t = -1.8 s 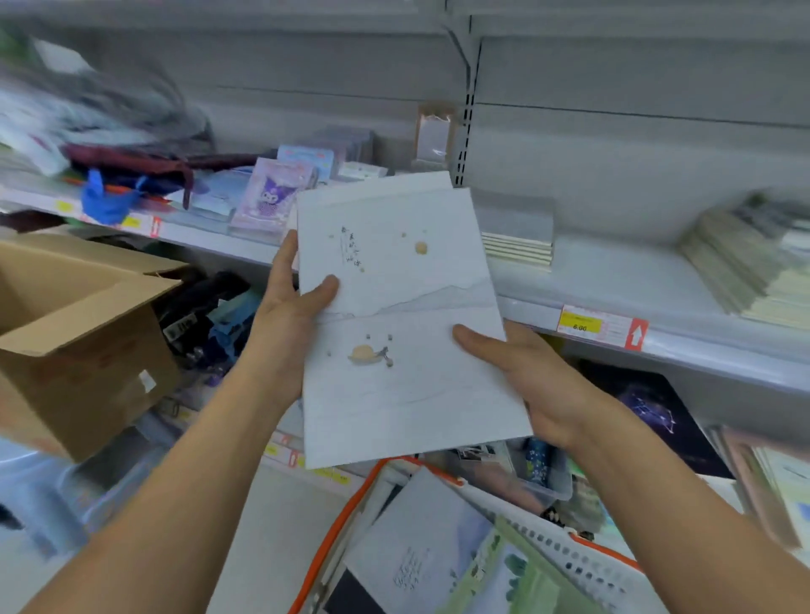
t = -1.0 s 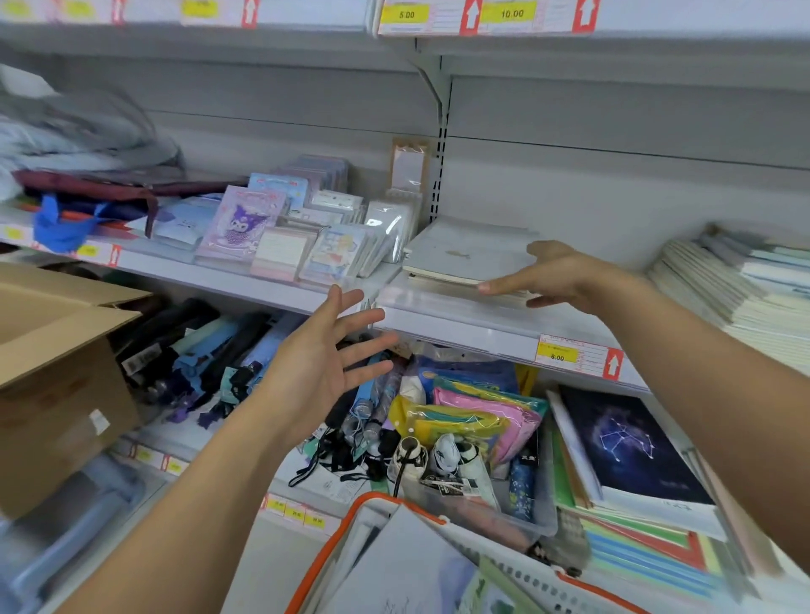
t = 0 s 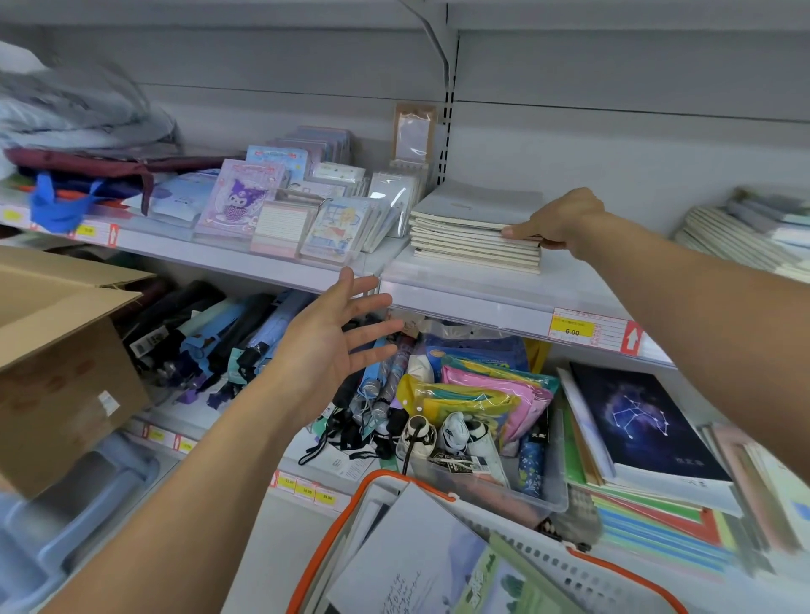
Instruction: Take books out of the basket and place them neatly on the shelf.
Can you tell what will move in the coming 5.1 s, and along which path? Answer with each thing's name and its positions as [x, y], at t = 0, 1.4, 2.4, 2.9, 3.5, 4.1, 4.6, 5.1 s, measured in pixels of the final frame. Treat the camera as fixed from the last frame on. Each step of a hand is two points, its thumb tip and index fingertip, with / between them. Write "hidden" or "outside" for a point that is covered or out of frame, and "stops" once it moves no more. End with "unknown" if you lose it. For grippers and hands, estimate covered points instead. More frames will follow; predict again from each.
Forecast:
green meadow landscape notebook: [418, 560] outside [486, 544] [406, 528] [434, 527] [284, 183] [479, 225] [474, 234]
green Sunset notebook: [534, 582] [534, 582] [534, 582] outside outside [328, 379] [483, 201] [480, 208]
left hand: [347, 269]/[376, 278] [420, 489]/[405, 486] [450, 543]/[423, 524] [381, 457]/[394, 415] [487, 402]/[466, 375] [260, 288]/[234, 227] [346, 246]/[361, 236] [352, 265]/[370, 261]
right hand: [497, 228]/[545, 224] outside/[485, 546] [504, 479]/[486, 466] outside/[541, 590] [431, 428]/[416, 436] [409, 353]/[398, 356] [530, 222]/[513, 221] [479, 231]/[526, 221]

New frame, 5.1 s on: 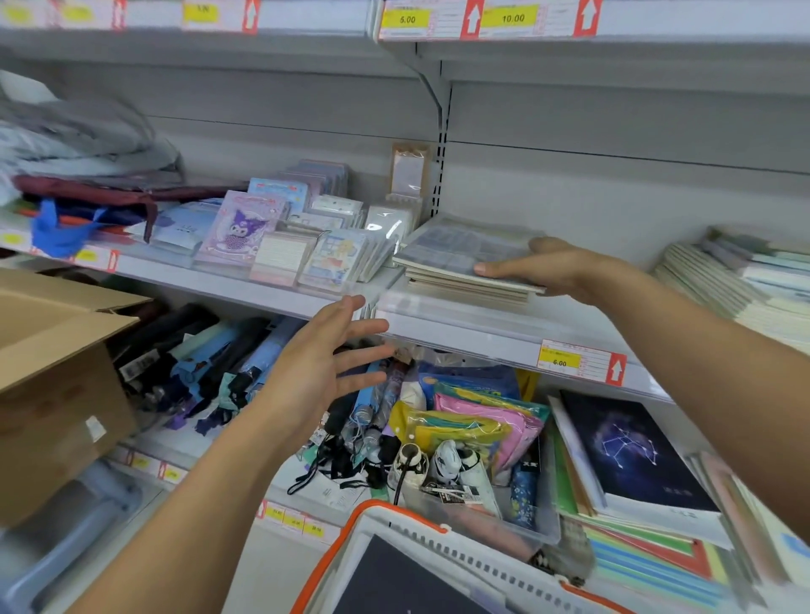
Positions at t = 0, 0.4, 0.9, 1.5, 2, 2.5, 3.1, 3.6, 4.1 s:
green meadow landscape notebook: [466, 273] [458, 266] [455, 248] hidden hidden hidden hidden hidden hidden
green Sunset notebook: [471, 251] [468, 246] [463, 232] hidden hidden hidden hidden [473, 241] [473, 241]
dark gray notebook: [399, 582] [399, 582] [399, 582] outside outside [454, 545] [369, 498] [393, 404] [317, 260]
blue cloud notebook: outside outside outside outside outside outside outside [399, 594] [326, 465]
left hand: [350, 298]/[368, 293] [359, 303]/[379, 301] [363, 316]/[382, 312] [394, 523]/[374, 528] [410, 523]/[388, 523] [435, 474]/[448, 459] [359, 456]/[382, 416] [412, 400]/[413, 388] [251, 317]/[220, 266]
right hand: [470, 266]/[515, 256] [470, 283]/[502, 272] [466, 256]/[500, 245] outside/[446, 596] outside [484, 497]/[466, 472] outside/[520, 597] [348, 474]/[352, 458] [393, 412]/[382, 397]

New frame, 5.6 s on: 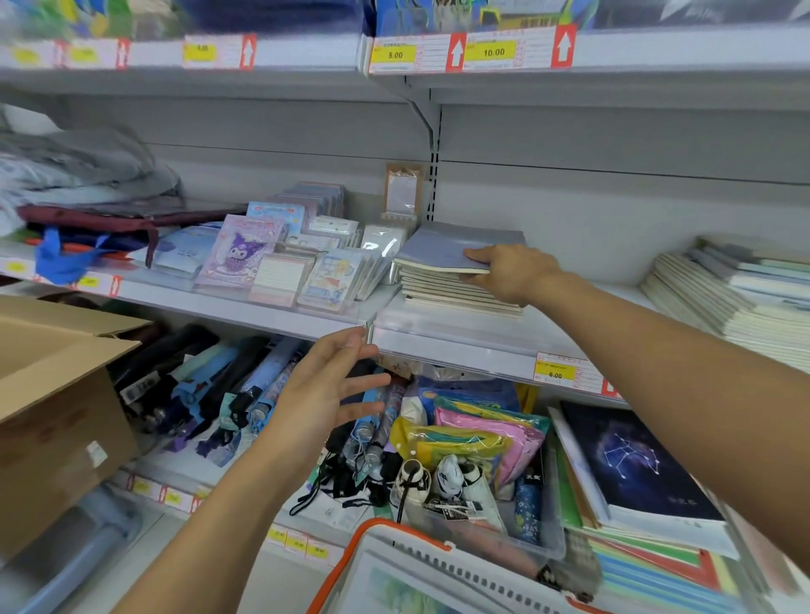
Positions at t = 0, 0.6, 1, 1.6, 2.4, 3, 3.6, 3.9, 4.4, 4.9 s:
forest picture notebook: [411, 590] [411, 590] [411, 590] outside [383, 529] [400, 545] [337, 354] [343, 268] [467, 274] [449, 271]
large pink notebook: outside outside outside outside outside [459, 597] [338, 536] [367, 456] [469, 251] [464, 248]
left hand: [356, 335]/[370, 331] [365, 339]/[379, 333] [390, 385]/[395, 392] [407, 560]/[403, 560] [399, 485]/[398, 444] [460, 458]/[430, 473] [303, 399]/[295, 317] [290, 319]/[238, 279] [337, 305]/[355, 293] [342, 319]/[359, 308]
right hand: [457, 272]/[466, 247] [455, 255]/[492, 249] [516, 332]/[518, 307] outside/[486, 610] outside [464, 510]/[446, 498] [386, 447]/[384, 435] [431, 390]/[420, 376] [513, 242]/[514, 249] [450, 282]/[454, 248]

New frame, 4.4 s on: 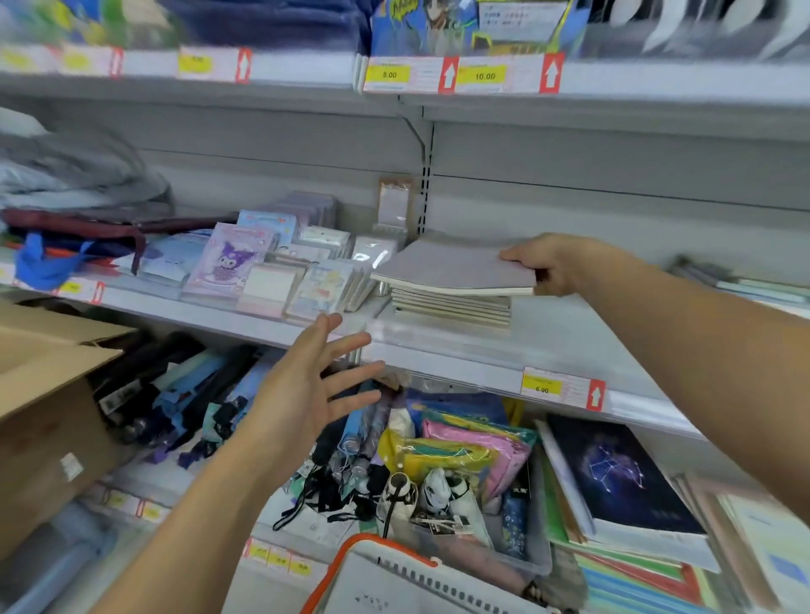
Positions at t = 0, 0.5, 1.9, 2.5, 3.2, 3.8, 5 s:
forest picture notebook: [456, 289] [438, 286] [445, 272] hidden hidden hidden hidden
white crescent moon notebook: [386, 592] [386, 592] [386, 592] outside [406, 520] [351, 553] [364, 422]
plain light green notebook: outside outside outside outside outside outside [352, 599]
left hand: [326, 319]/[345, 306] [330, 332]/[348, 321] [373, 399]/[372, 414] [398, 565]/[380, 559] [413, 499]/[414, 482] [386, 490]/[368, 459] [323, 429]/[335, 370]
right hand: [501, 258]/[502, 264] [439, 296]/[444, 262] [468, 287]/[482, 279] outside [448, 569]/[440, 557] outside [329, 509]/[436, 430]

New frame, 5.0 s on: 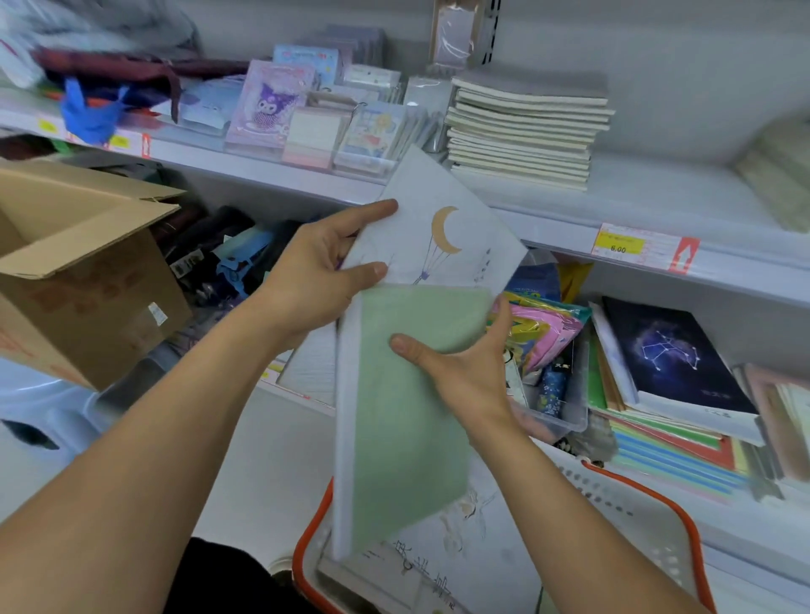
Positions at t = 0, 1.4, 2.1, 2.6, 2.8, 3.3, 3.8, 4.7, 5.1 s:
white crescent moon notebook: [430, 241] [526, 8] [527, 71] [527, 66] [528, 70] [525, 71] hidden hidden hidden
plain light green notebook: [411, 411] [510, 165] [542, 33] [540, 39] [539, 47] [536, 53] hidden hidden hidden
white notebook with golden drawing: [462, 544] [462, 544] [462, 544] [462, 544] [462, 544] [462, 544] [469, 526] [520, 418] [478, 363]
left hand: [379, 270]/[391, 210] [380, 130]/[340, 121] [396, 160]/[401, 141] [406, 166]/[411, 151] [405, 169]/[408, 159] [422, 184]/[430, 173] [442, 382]/[429, 381] [472, 413]/[456, 405] [421, 332]/[453, 298]
right hand: [388, 341]/[493, 286] [565, 184]/[560, 175] [513, 122]/[532, 82] [508, 82]/[544, 105] [520, 84]/[568, 94] [534, 80]/[583, 85] [447, 481]/[466, 437] [533, 381]/[524, 359] [489, 378]/[490, 337]

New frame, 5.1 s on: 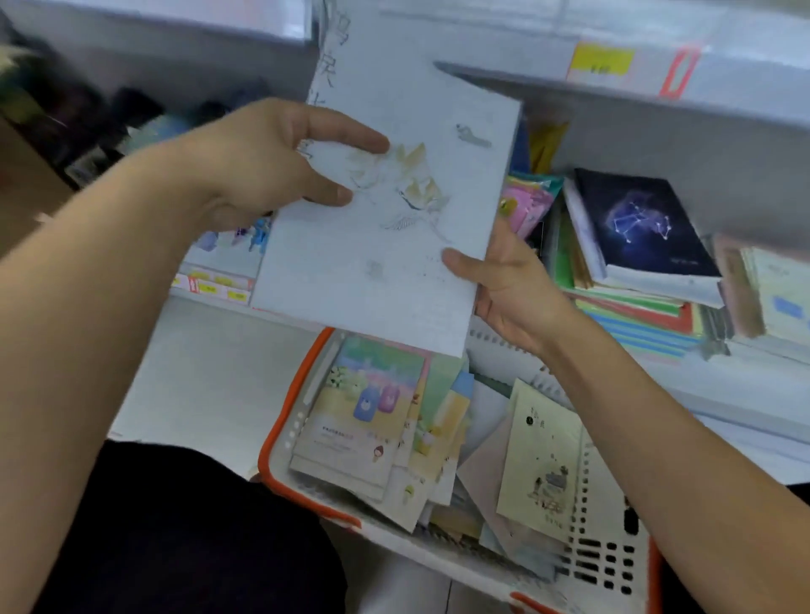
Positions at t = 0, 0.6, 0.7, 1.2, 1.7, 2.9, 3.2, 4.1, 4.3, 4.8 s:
white notebook with golden drawing: [395, 196] hidden hidden outside hidden hidden hidden hidden hidden outside
small cream notebook: [542, 461] [542, 461] [542, 461] [542, 461] [542, 461] [551, 475] [492, 425] [518, 345] [516, 333] [404, 53]
small pale pink notebook: [483, 479] [483, 479] [483, 479] [483, 479] [483, 479] [483, 479] [483, 479] [503, 411] [511, 375] [549, 46]
left hand: [354, 203]/[389, 152] outside outside [370, 53]/[381, 38] [426, 304]/[423, 298] [464, 469]/[437, 441] [448, 435]/[460, 424] [452, 371]/[465, 368] [478, 363]/[480, 343] [429, 161]/[426, 130]
right hand: [443, 257]/[445, 211] outside outside outside [492, 324]/[507, 312] [521, 478]/[527, 453] [471, 385]/[471, 348] [491, 371]/[510, 363] [481, 340]/[487, 316] [634, 65]/[589, 64]

